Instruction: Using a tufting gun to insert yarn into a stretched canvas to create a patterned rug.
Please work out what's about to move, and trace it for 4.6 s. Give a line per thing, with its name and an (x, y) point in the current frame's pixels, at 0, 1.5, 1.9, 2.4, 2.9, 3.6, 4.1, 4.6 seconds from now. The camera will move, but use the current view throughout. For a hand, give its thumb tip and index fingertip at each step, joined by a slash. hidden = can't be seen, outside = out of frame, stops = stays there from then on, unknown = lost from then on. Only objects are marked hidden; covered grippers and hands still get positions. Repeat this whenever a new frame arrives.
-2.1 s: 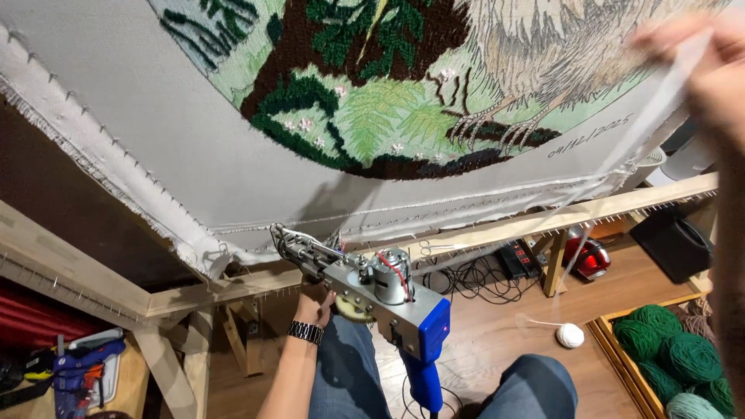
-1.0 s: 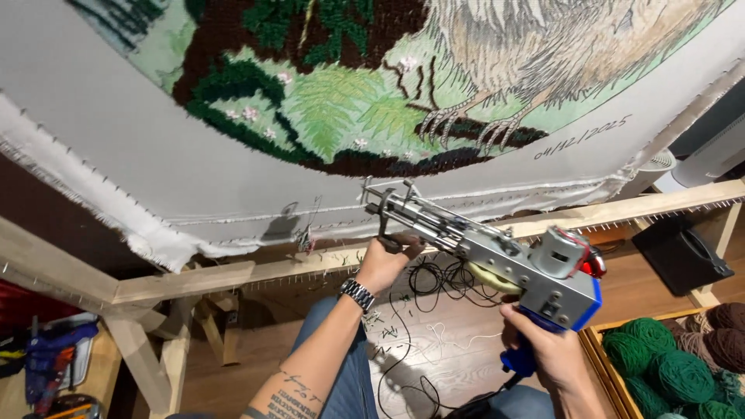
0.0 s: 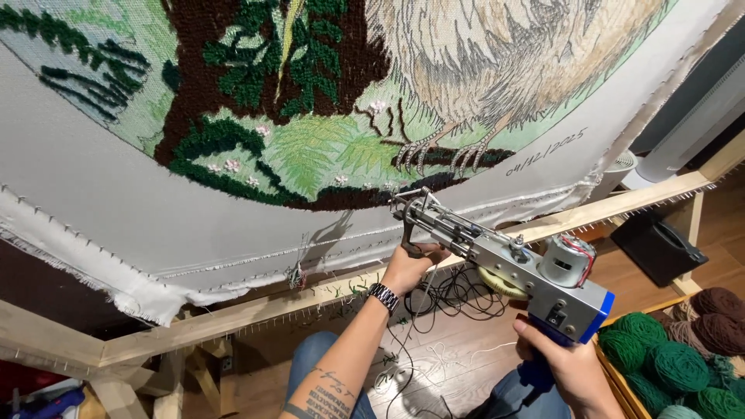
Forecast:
silver and blue tufting gun: (518, 274) (513, 260) (515, 264) (516, 262) (517, 260) (499, 249) (507, 258) (506, 272)
left hand: (450, 253)/(442, 250) (450, 242)/(447, 243) (452, 246)/(447, 247) (456, 244)/(451, 246) (456, 244)/(452, 245) (446, 226)/(442, 231) (450, 234)/(448, 236) (438, 251)/(436, 250)
right hand: (517, 325)/(524, 327) (511, 310)/(509, 303) (513, 313)/(509, 306) (515, 313)/(510, 305) (515, 309)/(510, 302) (499, 290)/(502, 294) (510, 304)/(513, 299) (510, 329)/(509, 322)

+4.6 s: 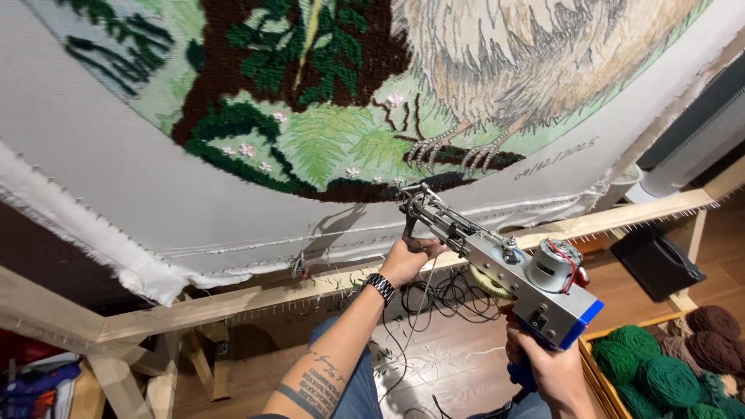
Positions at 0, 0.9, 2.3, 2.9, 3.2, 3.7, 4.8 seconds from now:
silver and blue tufting gun: (510, 272) (432, 277) (454, 275) (456, 277) (456, 275) (459, 274) (508, 240)
white yarn strand: (427, 285) (357, 298) (372, 302) (371, 302) (372, 302) (373, 301) (393, 258)
left hand: (443, 247)/(441, 247) (373, 257)/(368, 257) (391, 258)/(386, 263) (388, 259)/(385, 261) (388, 261)/(380, 256) (391, 259)/(385, 256) (412, 208)/(415, 203)
right hand: (511, 328)/(510, 322) (447, 324)/(453, 315) (474, 329)/(476, 305) (464, 332)/(457, 316) (463, 331)/(457, 318) (465, 329)/(465, 316) (511, 313)/(506, 303)

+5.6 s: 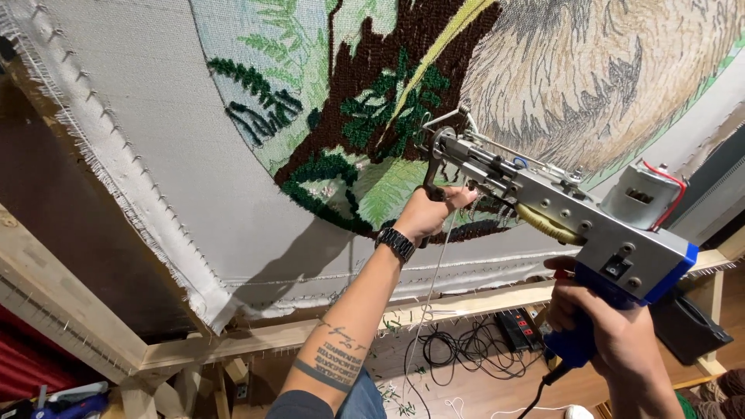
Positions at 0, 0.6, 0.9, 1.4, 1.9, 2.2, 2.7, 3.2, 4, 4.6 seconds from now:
silver and blue tufting gun: (565, 209) (547, 193) (514, 178) (500, 166) (527, 175) (572, 209) (635, 235) (600, 254) (596, 261) (600, 263)
white yarn strand: (442, 254) (441, 235) (429, 226) (439, 205) (458, 203) (469, 240) (485, 265) (480, 292) (468, 305) (467, 307)
left hand: (475, 192)/(470, 192) (461, 179)/(467, 179) (460, 169)/(453, 168) (448, 162)/(445, 162) (456, 172)/(464, 166) (480, 196)/(488, 191) (523, 223)/(515, 229) (488, 256)/(498, 249) (486, 267)/(493, 265) (486, 278)/(488, 272)
right hand: (561, 285)/(548, 273) (546, 265)/(530, 247) (512, 253)/(514, 243) (497, 237)/(499, 232) (525, 247)/(521, 231) (578, 284)/(558, 261) (638, 316)/(619, 286) (618, 321)/(601, 305) (609, 320)/(616, 330) (616, 322)/(637, 350)

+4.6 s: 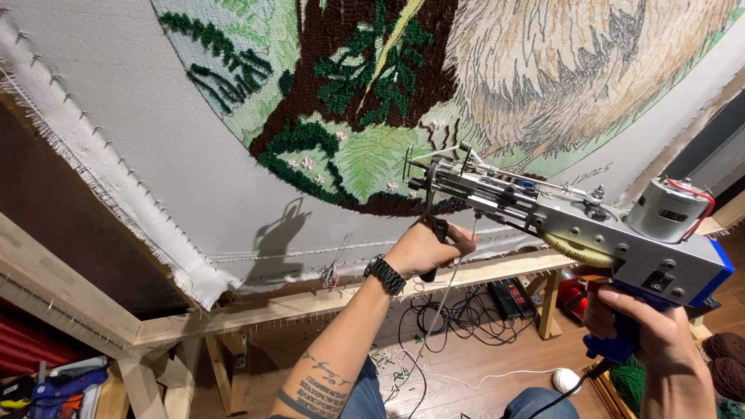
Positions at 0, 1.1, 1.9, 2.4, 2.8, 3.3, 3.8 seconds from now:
silver and blue tufting gun: (588, 233) (524, 238) (559, 249) (563, 248) (563, 250) (517, 234) (520, 237)
white yarn strand: (452, 279) (435, 301) (435, 220) (437, 208) (432, 206) (416, 287) (411, 289)
left hand: (472, 250)/(474, 244) (454, 258)/(453, 257) (458, 260)/(455, 259) (458, 264)/(458, 262) (460, 263)/(457, 260) (423, 255)/(427, 258) (422, 257)/(427, 250)
right hand: (601, 292)/(621, 319) (511, 241)/(525, 198) (425, 223)/(415, 225) (432, 211)/(428, 219) (433, 206)/(422, 201) (618, 235)/(571, 229) (543, 280)/(520, 271)

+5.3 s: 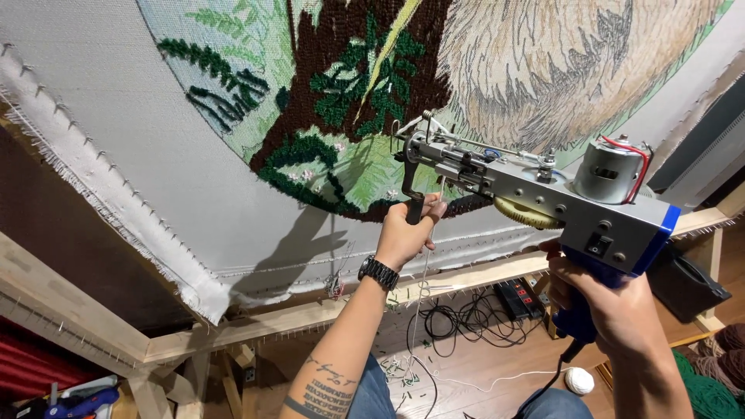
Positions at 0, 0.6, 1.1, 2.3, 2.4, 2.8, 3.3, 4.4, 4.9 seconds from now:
silver and blue tufting gun: (538, 196) (534, 196) (529, 210) (538, 173) (537, 170) (525, 159) (486, 143) (538, 155) (624, 172)
white yarn strand: (426, 258) (422, 251) (422, 257) (426, 234) (426, 234) (423, 224) (414, 210) (425, 219) (457, 236)
left hand: (443, 205)/(442, 200) (442, 196)/(441, 195) (437, 202)/(437, 199) (444, 171)/(442, 170) (443, 169)/(442, 166) (441, 162)/(439, 160) (436, 147)/(429, 143) (448, 157)/(453, 157) (487, 171)/(490, 172)
right hand: (555, 263)/(552, 257) (551, 263)/(545, 257) (550, 268)/(542, 271) (547, 245)/(532, 233) (547, 241)/(530, 229) (535, 231)/(518, 218) (490, 211)/(488, 217) (550, 228)/(534, 203) (632, 259)/(601, 233)

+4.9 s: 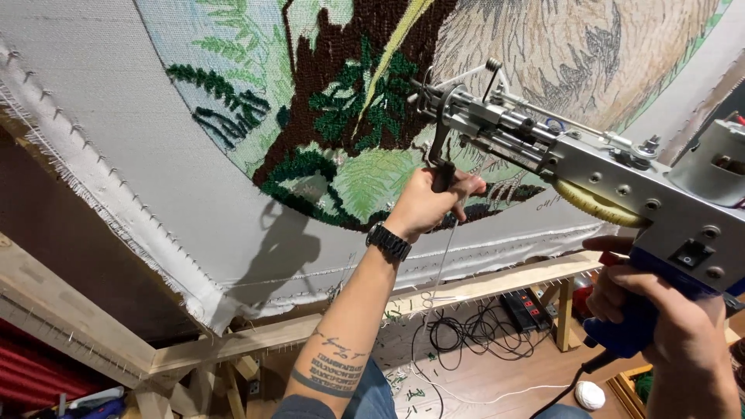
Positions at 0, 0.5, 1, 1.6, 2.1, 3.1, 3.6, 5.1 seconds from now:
silver and blue tufting gun: (605, 184) (588, 201) (592, 202) (580, 215) (547, 249) (569, 272) (570, 271) (465, 249)
white yarn strand: (448, 247) (454, 258) (448, 263) (434, 280) (433, 296) (435, 224) (443, 217) (373, 309)
left hand: (475, 184)/(479, 185) (469, 201)/(474, 202) (470, 217)/(465, 218) (451, 240)/(461, 241) (439, 266)/(444, 263) (456, 276)/(455, 275) (456, 277)/(457, 276) (381, 276)/(382, 280)
right hand: (614, 269)/(585, 243) (604, 276)/(578, 261) (613, 278)/(581, 247) (608, 289)/(585, 278) (626, 274)/(628, 218) (426, 227)/(418, 229) (431, 219)/(429, 225) (489, 286)/(495, 288)

